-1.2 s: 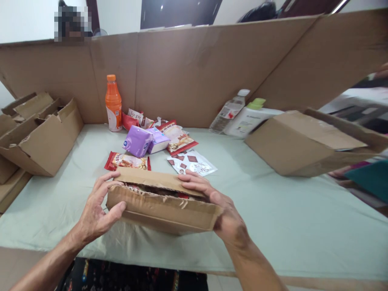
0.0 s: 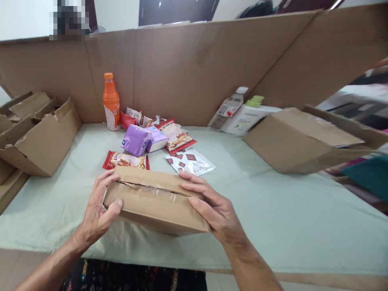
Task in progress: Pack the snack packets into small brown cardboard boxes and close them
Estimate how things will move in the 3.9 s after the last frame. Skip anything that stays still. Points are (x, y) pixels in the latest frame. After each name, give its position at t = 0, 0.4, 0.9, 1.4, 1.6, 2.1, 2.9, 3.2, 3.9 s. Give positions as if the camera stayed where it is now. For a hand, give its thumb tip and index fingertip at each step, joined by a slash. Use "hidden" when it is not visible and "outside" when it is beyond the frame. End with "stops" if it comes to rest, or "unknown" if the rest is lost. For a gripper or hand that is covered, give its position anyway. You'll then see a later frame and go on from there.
taped brown cardboard box of snacks: (158, 202) (157, 201) (157, 202) (157, 204) (158, 206) (152, 203) (160, 201) (196, 201) (294, 208)
left hand: (118, 198)/(119, 177) (119, 198)/(122, 180) (119, 199)/(122, 182) (117, 200)/(120, 183) (117, 200)/(120, 183) (117, 196)/(118, 179) (124, 193)/(126, 175) (136, 202)/(138, 183) (148, 217)/(153, 206)
right hand: (188, 197)/(180, 188) (188, 195)/(180, 190) (201, 231)/(178, 190) (206, 254)/(180, 193) (201, 260)/(183, 195) (186, 237)/(186, 196) (206, 239)/(206, 195) (245, 230)/(248, 195) (367, 237)/outside

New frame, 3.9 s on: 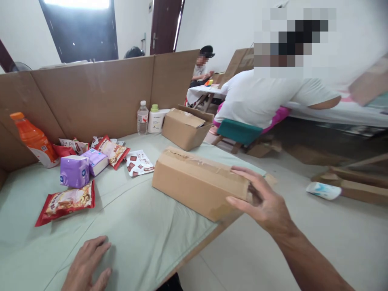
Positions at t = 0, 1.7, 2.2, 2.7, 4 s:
taped brown cardboard box of snacks: (200, 184) (172, 139) stops
left hand: (106, 267)/(111, 246) (113, 245)/(119, 237) (115, 260)/(123, 245) (127, 278)/(125, 265) outside
right hand: (224, 193)/(228, 174) (177, 164)/(181, 157) (138, 172)/(138, 168) (129, 199)/(127, 193) (128, 198)/(126, 193)

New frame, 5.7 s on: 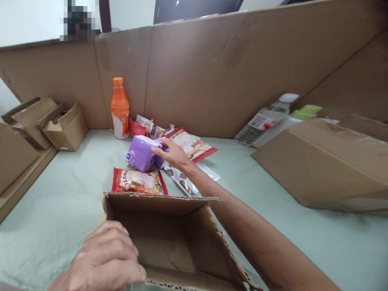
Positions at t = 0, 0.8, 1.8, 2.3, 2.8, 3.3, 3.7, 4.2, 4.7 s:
long brown cardboard box: hidden (169, 250) (165, 247) (171, 247) (158, 255) hidden hidden (151, 286) (151, 279)
purple tissue pack: (144, 154) hidden (124, 253) stops
purple tissue pack: (167, 152) (167, 152) (167, 152) (161, 154) (154, 171) outside (202, 260) (198, 258) (181, 252)
right hand: (151, 149)/(155, 142) (321, 219)/(286, 158) (172, 223)/(161, 211) (159, 161)/(167, 145) unknown

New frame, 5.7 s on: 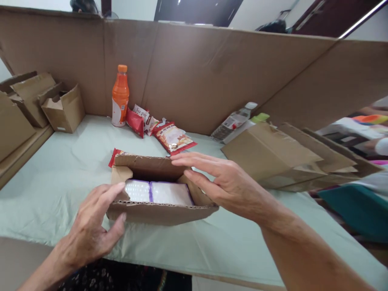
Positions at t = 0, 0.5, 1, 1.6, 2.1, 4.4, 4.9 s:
long brown cardboard box: (161, 192) (160, 193) (158, 195) (153, 195) (158, 202) (329, 204) (329, 204)
left hand: (118, 210)/(127, 186) (123, 210)/(131, 203) (116, 197)/(119, 186) (116, 189)/(121, 179) (111, 189)/(120, 180) (177, 229)/(186, 219) (154, 261)/(160, 249)
right hand: (184, 168)/(167, 168) (196, 181)/(186, 188) (184, 165)/(173, 160) (171, 205)/(163, 181) (175, 222)/(164, 186) (358, 242)/(360, 227) (149, 185)/(146, 176)

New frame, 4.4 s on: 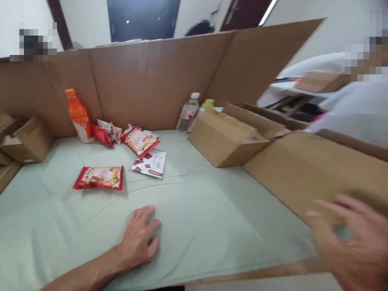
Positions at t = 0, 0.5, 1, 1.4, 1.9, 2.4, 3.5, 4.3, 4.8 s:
small brown cardboard box: (29, 141) (29, 141) (29, 141) (32, 148) (39, 186) (31, 196) (60, 210) (64, 206) (68, 204)
red snack packet: (99, 178) (99, 178) (99, 178) (99, 178) (99, 178) (92, 175) (129, 202) (137, 225) (135, 226)
left hand: (153, 241)/(160, 227) (125, 289)/(132, 272) (28, 158)/(22, 145) (38, 142)/(34, 142) (14, 218)/(21, 214) (20, 218)/(25, 211) (36, 241)/(49, 231) (41, 230)/(54, 226) (45, 233)/(58, 228)
right hand: (302, 208)/(301, 192) (123, 199)/(120, 191) (126, 201)/(123, 191) (124, 200)/(123, 192) (121, 199)/(122, 193) (110, 175)/(117, 172) (153, 209)/(139, 192) (156, 214)/(153, 213) (141, 214)/(142, 208)

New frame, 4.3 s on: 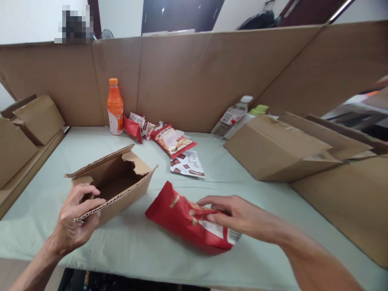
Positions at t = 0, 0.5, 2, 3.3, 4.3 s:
small brown cardboard box: (113, 188) (116, 186) (118, 185) (122, 179) (119, 178)
red snack packet: (191, 220) (180, 220) (219, 166) (211, 132) (190, 131)
left hand: (94, 206)/(107, 204) (96, 209)/(110, 207) (102, 207)/(111, 205) (108, 200)/(116, 200) (108, 198)/(115, 198)
right hand: (204, 213)/(195, 211) (180, 209)/(176, 203) (227, 172)/(231, 166) (220, 151)/(231, 151) (203, 146)/(211, 145)

